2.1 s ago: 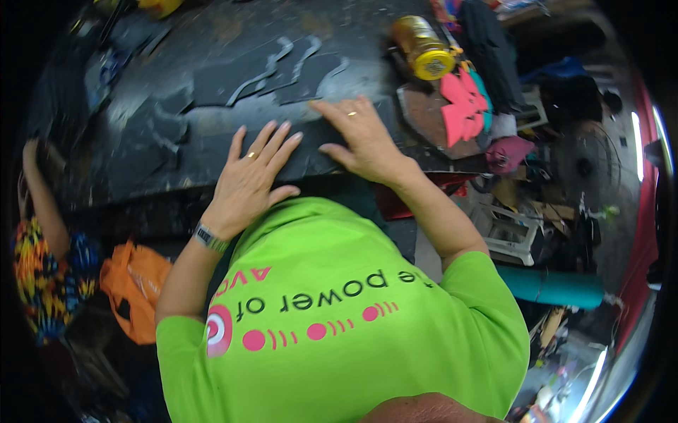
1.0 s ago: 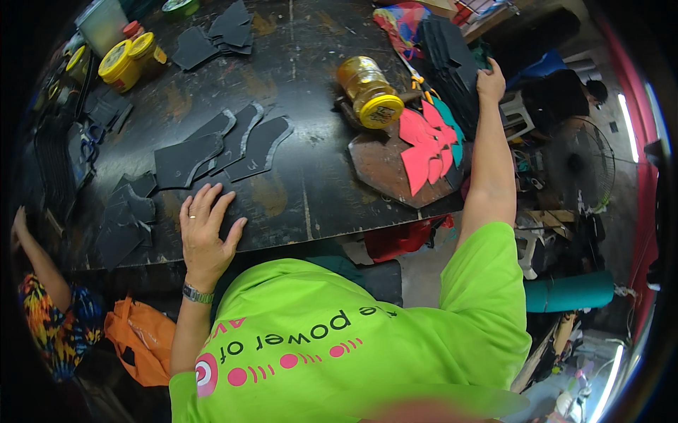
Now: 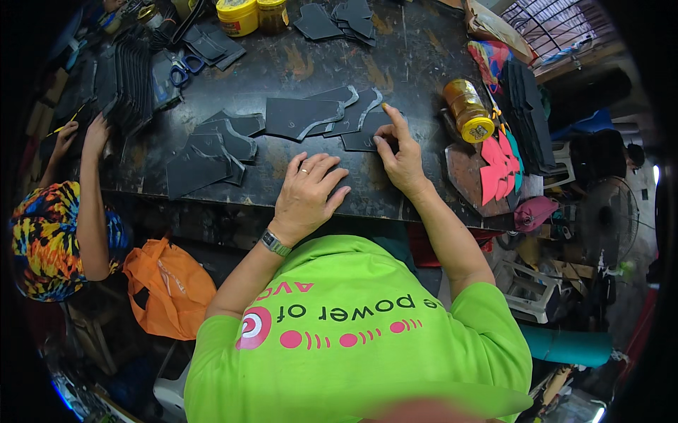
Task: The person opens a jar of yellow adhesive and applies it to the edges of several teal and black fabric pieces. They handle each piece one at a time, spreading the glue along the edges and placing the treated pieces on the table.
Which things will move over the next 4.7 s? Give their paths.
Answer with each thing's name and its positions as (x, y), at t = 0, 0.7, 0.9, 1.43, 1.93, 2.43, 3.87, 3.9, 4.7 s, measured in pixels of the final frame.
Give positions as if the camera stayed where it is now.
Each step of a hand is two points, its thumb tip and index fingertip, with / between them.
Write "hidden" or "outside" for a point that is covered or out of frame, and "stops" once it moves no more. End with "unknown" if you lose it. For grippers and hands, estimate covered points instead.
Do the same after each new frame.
yellow jar lid: (478, 130) (478, 130) (475, 124) (474, 124) (474, 129) (471, 128) (476, 135) (476, 136) (454, 175)
jar of yellow adhesive: (465, 106) (465, 106) (465, 106) (467, 105) (467, 114) (466, 115) (464, 119) stops
left hand: (344, 190)/(342, 172) (338, 184)/(339, 168) (338, 184)/(340, 169) (441, 110)/(470, 92) (445, 117)/(474, 101) (443, 117)/(475, 104) (437, 113)/(475, 106) stops
right hand: (377, 141)/(384, 105) (461, 120)/(500, 103) (457, 125)/(497, 113) (454, 123)/(492, 118) (454, 133)/(488, 118) (454, 137)/(484, 117) (465, 150)/(482, 117) (467, 152)/(483, 117) (442, 197)/(467, 150)

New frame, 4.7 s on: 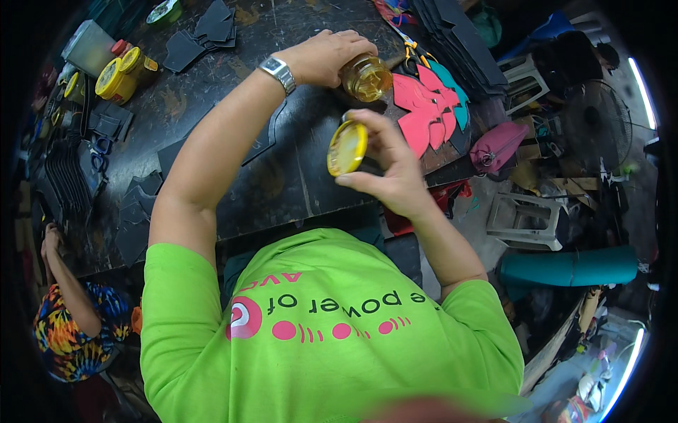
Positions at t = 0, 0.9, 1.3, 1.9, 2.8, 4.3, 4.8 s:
yellow jar lid: (347, 148) (314, 157) (315, 157) (315, 157) (315, 157) (352, 145) (375, 140)
stack of teal and black fabric pieces: (215, 23) (215, 23) (215, 23) (215, 23) (214, 20) (256, 173) (262, 169)
teal fabric piece with black border: hidden hidden hidden hidden hidden (249, 201) (263, 202)
left hand: (334, 78)/(375, 51) (241, 68)/(240, 66) (193, 58)/(168, 55) (205, 55)/(188, 35) (226, 41)/(224, 23) (223, 214)/(243, 213) (237, 221)/(263, 224)
right hand: (340, 179)/(353, 112) (300, 197)/(299, 158) (274, 175)/(273, 136) (277, 173)/(273, 136) (272, 177)/(262, 147) (357, 154)/(365, 103) (387, 124)/(392, 97)

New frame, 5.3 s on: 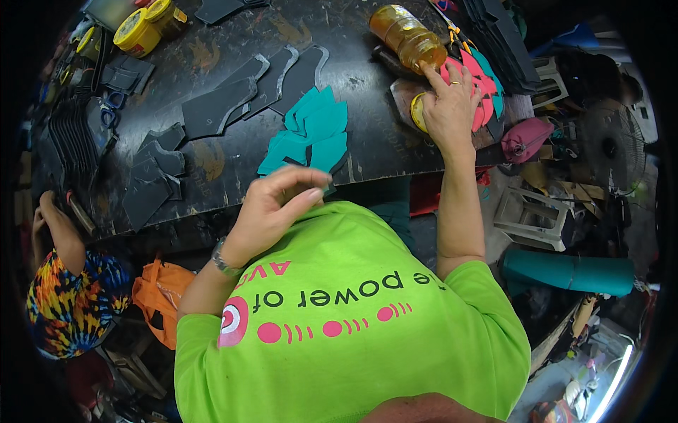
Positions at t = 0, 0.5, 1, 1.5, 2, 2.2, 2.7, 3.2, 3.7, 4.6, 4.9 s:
teal fabric piece with black border: (307, 154) (319, 153) (315, 147) (320, 141) (311, 131) (312, 136) (311, 138) (284, 121) (313, 111) stops
left hand: (316, 197)/(321, 180) (330, 166)/(326, 131) (322, 134)/(325, 113) (310, 118)/(320, 98) (301, 100)/(307, 83) (310, 107)/(314, 89) (308, 136)/(325, 127) (271, 112)/(296, 102) (318, 132)/(319, 120) (319, 134)/(330, 119) (309, 129)/(321, 112)
right hand: (432, 93)/(426, 64) (465, 107)/(468, 75) (369, 124)/(341, 96) (361, 129)/(335, 103) (360, 139)/(351, 102) (344, 151)/(350, 88) (348, 143)/(331, 117) (347, 170)/(334, 139) (435, 99)/(429, 68) (364, 128)/(340, 91) (359, 134)/(332, 109)

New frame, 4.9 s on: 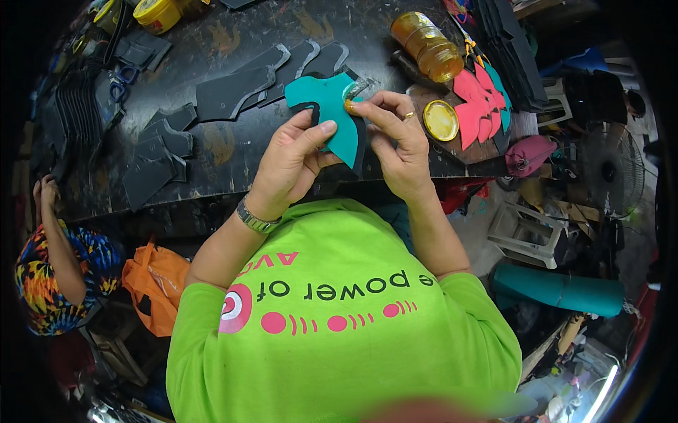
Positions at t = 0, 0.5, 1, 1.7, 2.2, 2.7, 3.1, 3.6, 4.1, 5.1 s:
teal fabric piece with black border: (332, 110) (320, 102) (320, 93) outside (421, 6) stops
teal and black fabric piece: hidden hidden hidden (321, 131) (319, 127) (333, 117) (340, 130) (336, 134) (333, 132) (299, 124)
left hand: (326, 123)/(339, 107) (312, 110)/(322, 98) (324, 114)/(332, 108) (326, 153)/(314, 110) (323, 143)/(313, 90) (327, 140)/(325, 99) (341, 136)/(346, 109) (335, 127)/(346, 96) (323, 115)/(344, 98) (299, 115)/(307, 82)
right hand: (373, 133)/(351, 106) (363, 153)/(338, 146) (344, 135)/(416, 66) outside (473, 85)/(472, 65) (442, 106)/(441, 74) (421, 121)/(405, 96) (380, 122)/(364, 93) (365, 151)/(347, 139) (441, 102)/(440, 72)

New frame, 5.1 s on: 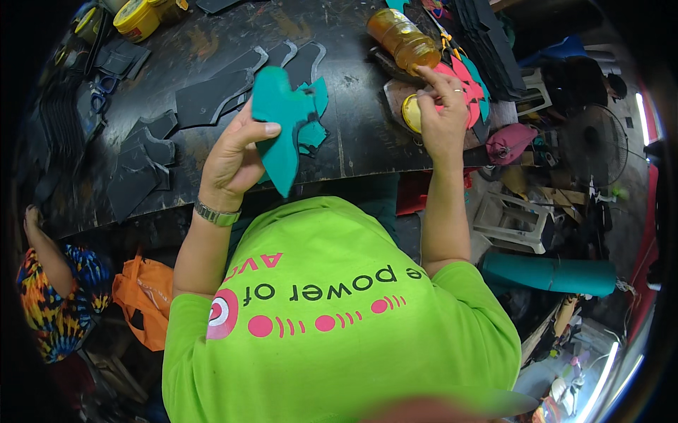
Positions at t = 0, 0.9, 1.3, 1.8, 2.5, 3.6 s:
teal and black fabric piece: (279, 125) (311, 117) (308, 118) (303, 114) (295, 103) outside
left hand: (279, 115)/(286, 82) (316, 132)/(326, 121) (311, 130)/(323, 116) (300, 121)/(317, 111) (299, 116)/(309, 102) (294, 160)/(296, 147)
right hand: (419, 95)/(417, 66) (378, 126)/(363, 87) (351, 127)/(338, 91) (351, 140)/(330, 118) (371, 152)/(365, 111) outside

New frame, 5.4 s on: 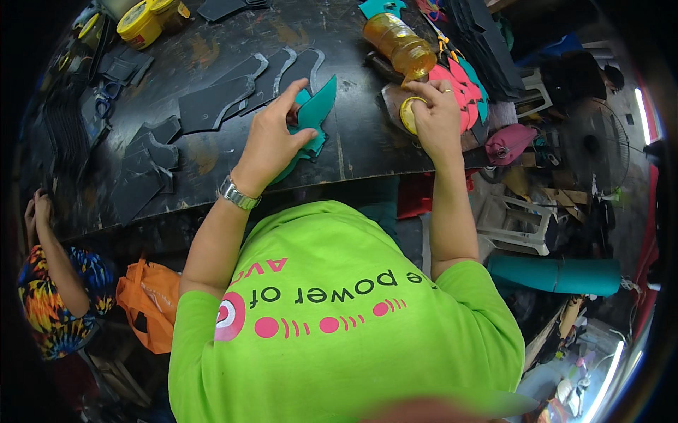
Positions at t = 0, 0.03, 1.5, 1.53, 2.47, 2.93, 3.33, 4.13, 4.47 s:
teal and black fabric piece: (310, 118) (310, 118) (309, 131) (309, 130) (302, 117) (302, 112) stops
left hand: (313, 133)/(305, 86) (312, 132)/(305, 88) (298, 116)/(316, 97) (297, 115)/(315, 96) (305, 130)/(309, 116) (315, 135)/(321, 119) (305, 133)/(318, 116) (292, 120)/(303, 109) (309, 131)/(314, 117)
right hand: (413, 98)/(406, 77) (413, 103)/(403, 80) (341, 152)/(321, 141) (341, 153)/(320, 142) (420, 99)/(413, 75) (362, 125)/(344, 89) (350, 128)/(325, 97) (347, 155)/(320, 161) (368, 120)/(401, 60)

